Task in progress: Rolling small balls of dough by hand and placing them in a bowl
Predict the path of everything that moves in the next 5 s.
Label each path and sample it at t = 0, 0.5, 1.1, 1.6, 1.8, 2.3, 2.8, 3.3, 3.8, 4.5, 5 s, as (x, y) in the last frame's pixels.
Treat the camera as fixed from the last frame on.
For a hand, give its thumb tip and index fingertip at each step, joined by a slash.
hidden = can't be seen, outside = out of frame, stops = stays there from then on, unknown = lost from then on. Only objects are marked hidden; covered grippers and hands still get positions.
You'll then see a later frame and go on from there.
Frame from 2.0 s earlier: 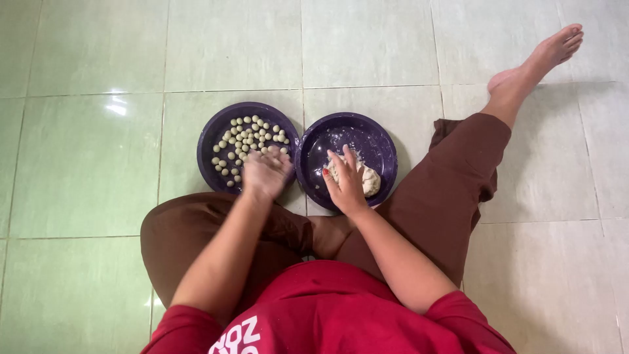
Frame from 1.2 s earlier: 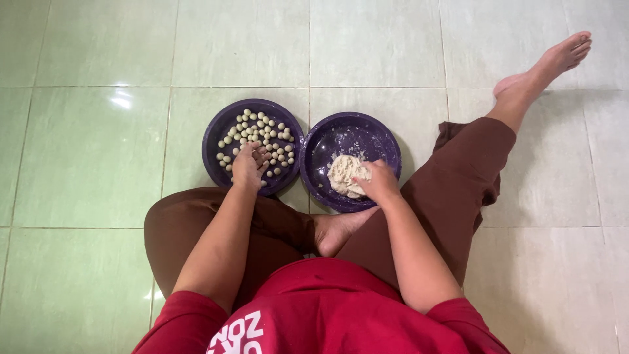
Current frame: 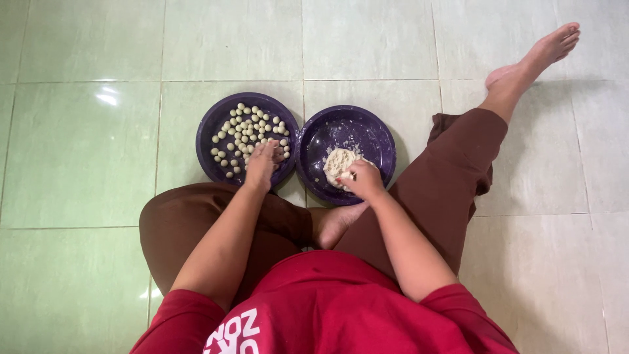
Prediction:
large lump of dough: (345, 167) (360, 168) stops
small dough ball: (346, 175) hidden hidden hidden hidden hidden hidden hidden (330, 195) hidden hidden
left hand: (273, 141)/(277, 142) (288, 141)/(322, 145) (310, 144)/(333, 140) (328, 173)/(319, 147) (309, 170)/(316, 142) (309, 172)/(316, 142) (309, 167)/(315, 140) (306, 164)/(307, 138) (298, 169)/(310, 139) (298, 164)/(303, 139) (300, 163)/(311, 137)
right hand: (341, 181)/(347, 174) (321, 196)/(308, 190) (334, 201)/(304, 159) (354, 191)/(328, 149) (371, 185)/(334, 135) (338, 194)/(310, 152) (354, 199)/(326, 149) (354, 197)/(329, 145) (353, 188)/(327, 140) (353, 195)/(327, 152) (356, 181)/(333, 141)

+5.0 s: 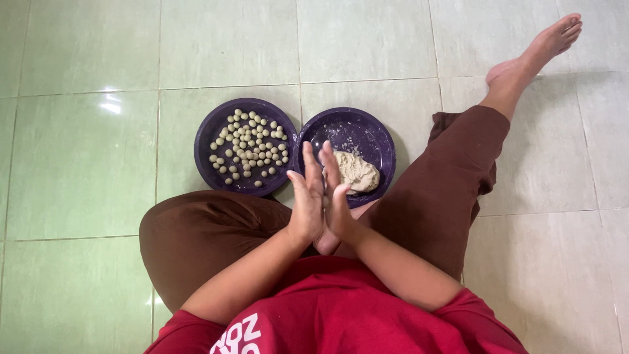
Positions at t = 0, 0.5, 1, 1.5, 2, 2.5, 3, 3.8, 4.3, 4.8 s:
left hand: (294, 170)/(305, 143) (292, 171)/(308, 143) (316, 173)/(319, 151) (310, 175)/(315, 143) (295, 172)/(298, 146) (293, 173)/(300, 142) (312, 180)/(313, 156) (305, 171)/(314, 146) (289, 147)/(318, 145) (296, 164)/(329, 165)

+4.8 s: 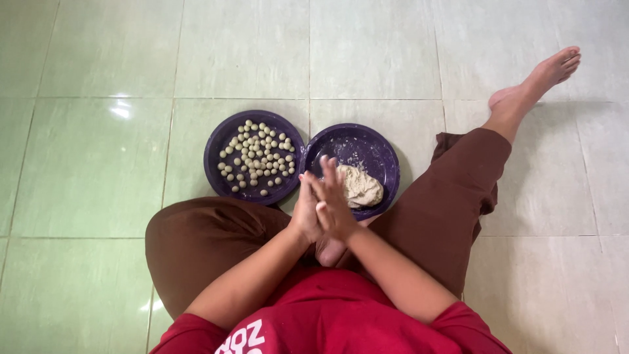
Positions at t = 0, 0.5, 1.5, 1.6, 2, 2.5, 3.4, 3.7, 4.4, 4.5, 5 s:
left hand: (306, 177)/(337, 180) (257, 160)/(275, 159) (288, 168)/(296, 169) (291, 169)/(297, 170) (298, 171)/(301, 171) (298, 162)/(320, 164) (317, 183)/(320, 162) (304, 175)/(312, 156) (308, 183)/(317, 160) (306, 183)/(316, 158) (309, 187)/(317, 162)
right hand: (319, 203)/(304, 173) (340, 173)/(341, 159) (336, 193)/(337, 186) (336, 190)/(337, 187) (339, 196)/(340, 194) (326, 212)/(320, 197) (332, 197)/(316, 166) (336, 224)/(313, 174) (358, 197)/(335, 157) (354, 205)/(331, 164) (356, 209)/(334, 167)

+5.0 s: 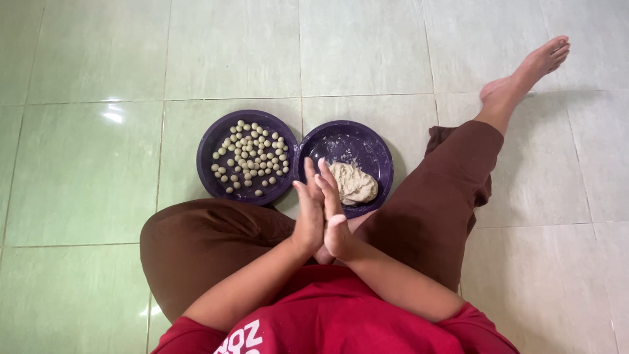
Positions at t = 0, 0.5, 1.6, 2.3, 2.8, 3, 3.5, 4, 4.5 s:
left hand: (303, 184)/(310, 158) (310, 182)/(311, 158) (306, 183)/(310, 155) (312, 186)/(318, 158) (305, 183)/(307, 156) (335, 185)/(328, 163) (303, 182)/(307, 157) (298, 174)/(300, 155) (301, 169)/(311, 181)
right hand: (350, 205)/(328, 164) (350, 200)/(328, 161) (363, 198)/(335, 153) (361, 200)/(335, 154) (354, 203)/(329, 161) (354, 194)/(330, 153) (350, 197)/(328, 160) (341, 199)/(319, 167) (325, 181)/(320, 162)

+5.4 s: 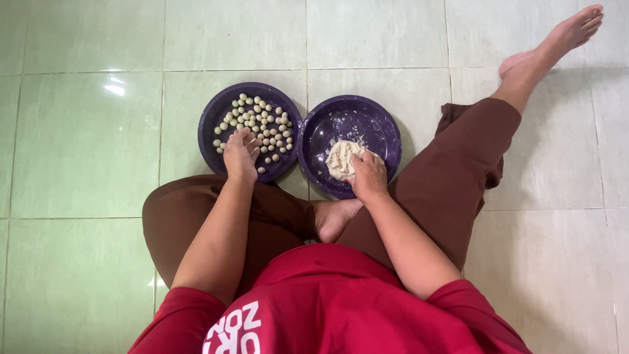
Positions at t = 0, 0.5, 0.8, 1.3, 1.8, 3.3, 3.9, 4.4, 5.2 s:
small dough ball: hidden hidden hidden (333, 170) (309, 176) hidden hidden hidden hidden
left hand: (239, 129)/(246, 130) (249, 131)/(253, 132) (253, 132)/(258, 133) (296, 136)/(311, 136) (306, 142)/(323, 133) (306, 154)/(317, 136) (287, 156)/(300, 130) (298, 158)/(313, 131) (292, 158)/(301, 134)
right hand: (350, 180)/(351, 159) (352, 173)/(352, 170) (351, 179)/(352, 173) (332, 183)/(332, 163) (335, 157)/(329, 156) (356, 172)/(329, 126) (353, 171)/(327, 133) (348, 170)/(324, 135) (345, 173)/(328, 140)

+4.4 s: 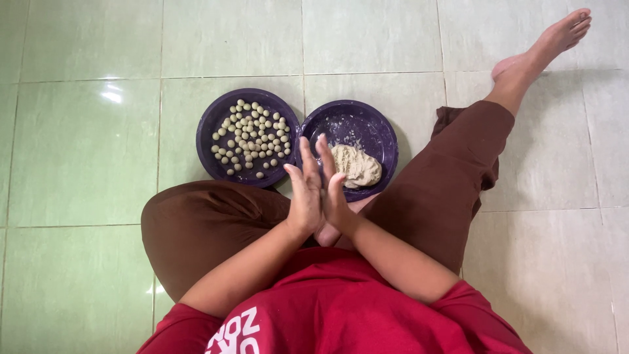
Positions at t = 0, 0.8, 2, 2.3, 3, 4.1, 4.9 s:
large lump of dough: (356, 166) (356, 166) (356, 166) (356, 166) (356, 166) (356, 166) (341, 165)
left hand: (298, 163)/(312, 136) (292, 163)/(301, 139) (297, 156)/(305, 133) (309, 162)/(315, 143) (296, 155)/(315, 143) (237, 140)/(258, 136) (295, 146)/(298, 150)
right hand: (347, 174)/(323, 139) (345, 177)/(327, 145) (351, 190)/(324, 144) (349, 180)/(327, 141) (340, 176)/(318, 138) (353, 156)/(357, 139) (343, 167)/(343, 152)

